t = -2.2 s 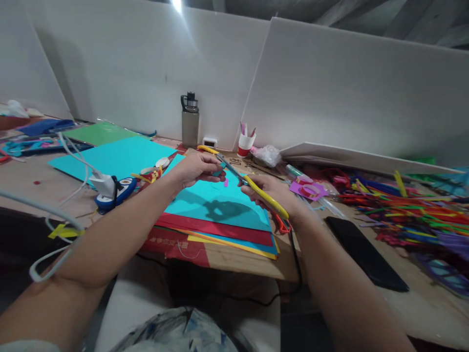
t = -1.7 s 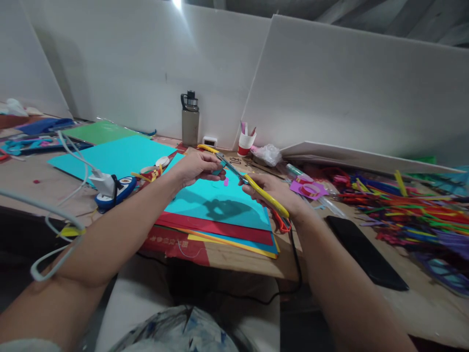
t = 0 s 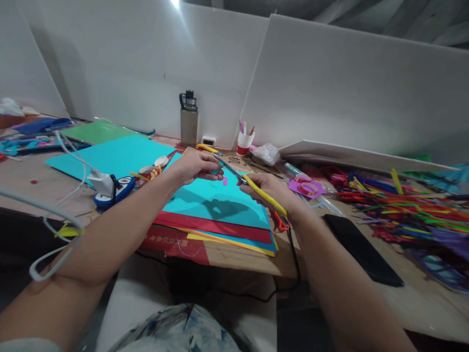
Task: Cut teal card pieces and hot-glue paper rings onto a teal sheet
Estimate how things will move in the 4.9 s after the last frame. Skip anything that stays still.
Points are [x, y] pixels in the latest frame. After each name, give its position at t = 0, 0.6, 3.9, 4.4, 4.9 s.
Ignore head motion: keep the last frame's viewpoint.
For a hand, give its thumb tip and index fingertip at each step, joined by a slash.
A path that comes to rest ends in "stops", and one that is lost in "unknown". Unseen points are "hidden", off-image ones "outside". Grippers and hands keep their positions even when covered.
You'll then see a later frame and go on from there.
yellow and red handled scissors: [248, 183] [249, 166] hidden [247, 171] [253, 167]
small teal card piece: [220, 171] [228, 184] [225, 159] [226, 165] [235, 180]
left hand: [222, 167]/[221, 166] [236, 180]/[233, 181] [226, 163]/[225, 162] [228, 167]/[225, 169] [237, 182]/[235, 185]
right hand: [239, 188]/[239, 190] [236, 177]/[241, 164] unknown

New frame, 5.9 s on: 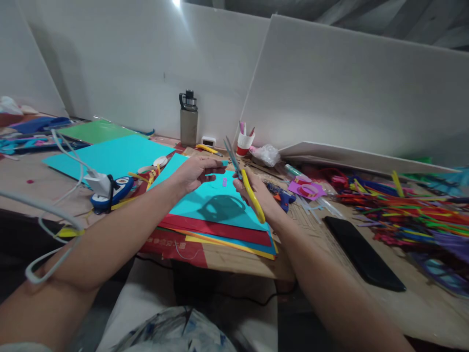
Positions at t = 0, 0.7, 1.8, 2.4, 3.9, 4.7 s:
yellow and red handled scissors: [251, 171] [238, 180] [238, 181] [256, 167] [248, 173] [247, 180]
left hand: [222, 163]/[223, 164] [219, 161]/[222, 159] [221, 162]/[221, 162] [228, 167]/[227, 168] [232, 165]/[227, 169] [222, 160]/[217, 163]

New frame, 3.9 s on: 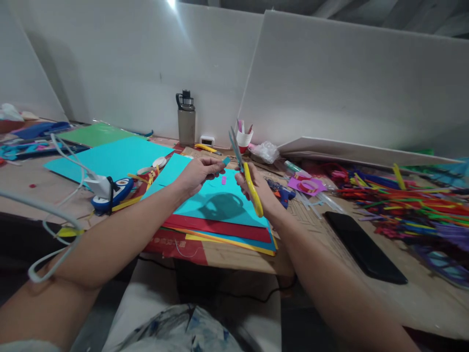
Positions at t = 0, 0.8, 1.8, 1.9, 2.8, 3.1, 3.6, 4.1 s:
yellow and red handled scissors: [244, 170] [245, 177] [243, 188] [244, 189] [264, 192] stops
small teal card piece: [226, 161] [218, 155] [188, 132] [188, 133] [195, 137] [194, 140] hidden hidden
left hand: [229, 164]/[224, 167] [219, 158]/[214, 162] [191, 133]/[186, 137] [188, 133]/[183, 135] [196, 140]/[193, 143] [193, 140]/[189, 144] [155, 129]/[150, 126] [154, 128]/[150, 126]
right hand: [233, 174]/[235, 169] [237, 180]/[244, 176] [244, 194]/[248, 187] [244, 195]/[247, 187] [193, 145]/[198, 143] [191, 150]/[198, 148] [182, 183]/[179, 181] [175, 187]/[171, 186]

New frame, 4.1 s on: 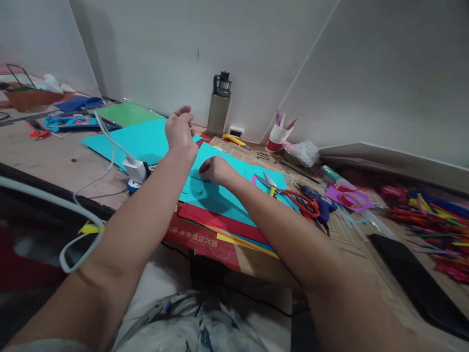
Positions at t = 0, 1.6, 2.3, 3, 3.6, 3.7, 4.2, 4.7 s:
small teal card piece: hidden hidden hidden [254, 151] [246, 148] [245, 148] [244, 152] [242, 151]
bunch of teal card cutouts: hidden [202, 174] [224, 147] [261, 151] [261, 149] [260, 149] [260, 155] [261, 155]
left hand: [191, 111]/[188, 108] [204, 120]/[198, 113] [218, 119]/[214, 121] [262, 159]/[262, 157] [263, 156]/[252, 153] [262, 155]/[251, 153] [259, 160]/[253, 156] [256, 159]/[252, 155]
right hand: [204, 177]/[199, 175] [200, 176]/[202, 172] [219, 155]/[222, 158] [259, 153]/[260, 157] stops

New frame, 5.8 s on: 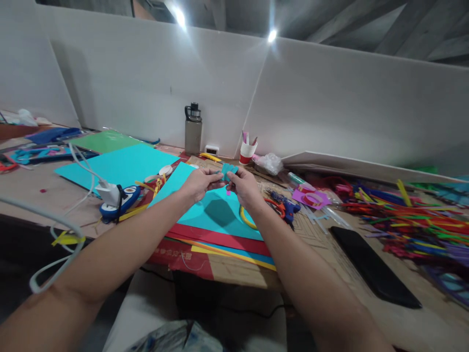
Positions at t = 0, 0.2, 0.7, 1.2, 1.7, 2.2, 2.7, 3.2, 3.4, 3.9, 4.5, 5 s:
small teal card piece: [224, 171] [223, 171] [216, 170] [215, 169] [210, 172] stops

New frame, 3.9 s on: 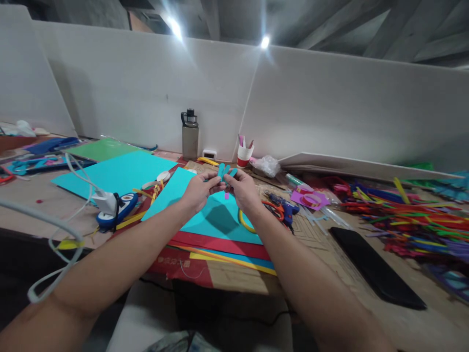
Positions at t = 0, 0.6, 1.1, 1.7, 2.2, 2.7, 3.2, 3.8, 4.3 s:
small teal card piece: [205, 179] [204, 179] [204, 179] [203, 178] [203, 178] [207, 180] [210, 178] [218, 186] hidden
left hand: [222, 177]/[223, 176] [222, 178]/[216, 177] [222, 176]/[220, 178] [221, 175]/[216, 176] [223, 175]/[217, 177] [227, 176]/[221, 181] [227, 176]/[221, 184] [222, 170]/[226, 186] [220, 168]/[222, 186]
right hand: [223, 175]/[227, 176] [223, 173]/[228, 174] [225, 172]/[227, 175] [222, 175]/[224, 176] [222, 174]/[224, 176] [222, 178]/[223, 179] [219, 180]/[222, 183] [220, 183]/[222, 185] [215, 186]/[215, 186]

